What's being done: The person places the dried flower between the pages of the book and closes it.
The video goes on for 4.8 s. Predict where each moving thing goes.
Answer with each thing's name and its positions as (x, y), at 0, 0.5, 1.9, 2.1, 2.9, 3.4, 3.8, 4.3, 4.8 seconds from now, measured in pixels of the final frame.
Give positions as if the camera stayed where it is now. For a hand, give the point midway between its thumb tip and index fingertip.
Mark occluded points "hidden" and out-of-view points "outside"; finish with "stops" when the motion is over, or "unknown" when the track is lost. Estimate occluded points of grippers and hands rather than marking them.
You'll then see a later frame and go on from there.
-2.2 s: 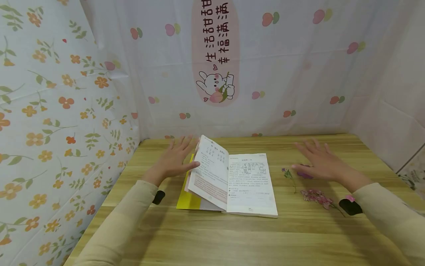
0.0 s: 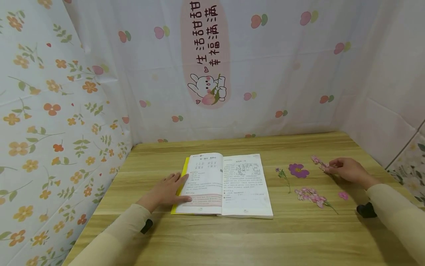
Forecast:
slender pink dried flower sprig: (321, 164) (321, 164) (307, 160) (296, 160) (256, 167) (238, 171) (231, 174) stops
right hand: (332, 166) (332, 167) (314, 158) (304, 158) (263, 167) (246, 170) (238, 173) (235, 175) (247, 165)

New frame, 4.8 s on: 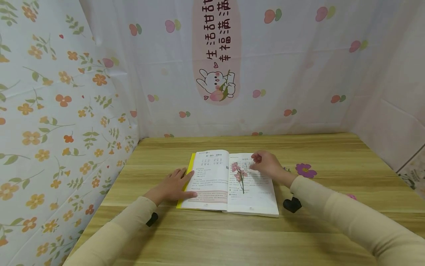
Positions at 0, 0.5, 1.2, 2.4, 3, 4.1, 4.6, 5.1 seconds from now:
right hand: (254, 163) (260, 157) (261, 159) (262, 148) (231, 175) (217, 199) (217, 200) (220, 197)

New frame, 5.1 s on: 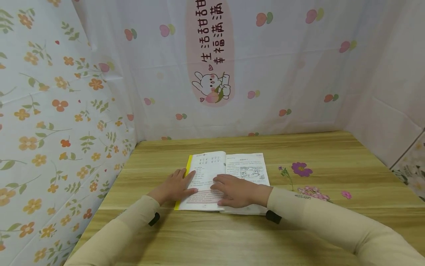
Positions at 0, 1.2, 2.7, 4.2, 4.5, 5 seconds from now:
small pink dried blossom: (346, 195) hidden (345, 194) (337, 189) (327, 180) (298, 173)
right hand: (217, 197) (314, 176) (347, 194) (340, 186) (328, 180) (300, 174)

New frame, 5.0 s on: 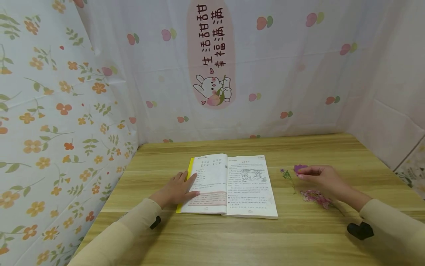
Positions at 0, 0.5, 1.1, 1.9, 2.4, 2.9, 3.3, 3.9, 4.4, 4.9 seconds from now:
small pink dried blossom: (299, 175) (269, 173) (244, 173) (232, 180) stops
right hand: (302, 176) (273, 173) (246, 171) (233, 179) (232, 181) (243, 167) (254, 158) (257, 159) (258, 161) (257, 157)

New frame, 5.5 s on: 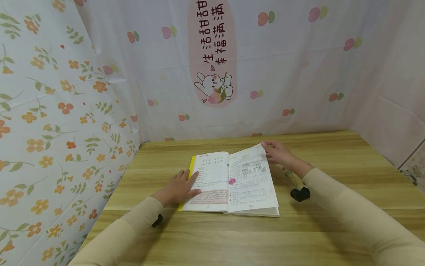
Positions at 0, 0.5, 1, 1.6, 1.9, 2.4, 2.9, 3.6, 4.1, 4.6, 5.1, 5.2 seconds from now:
left hand: (202, 182) (201, 182) (201, 182) (197, 184) (196, 181) (195, 174) (202, 175) (203, 181) stops
right hand: (264, 143) (257, 148) (234, 173) (219, 189) (216, 196) (214, 199) (214, 201) (214, 202) (223, 192) (264, 176) (309, 174) (315, 176)

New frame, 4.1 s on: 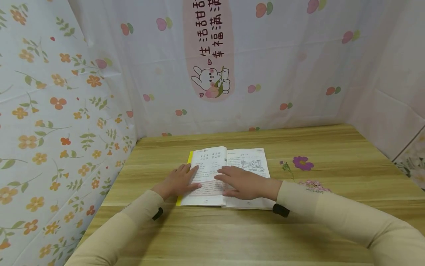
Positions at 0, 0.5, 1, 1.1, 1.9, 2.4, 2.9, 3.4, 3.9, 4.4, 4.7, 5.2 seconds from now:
large pink dried flower cluster with stem: (315, 187) (315, 187) (315, 187) (315, 187) (315, 187) (316, 189) (317, 188) (317, 185) (308, 180) (288, 174) (272, 169) (250, 164)
right hand: (221, 187) (262, 171) (306, 168) (312, 170) (324, 187) (321, 188) (322, 188) (322, 183) (314, 181) (295, 176) (279, 172) (256, 168)

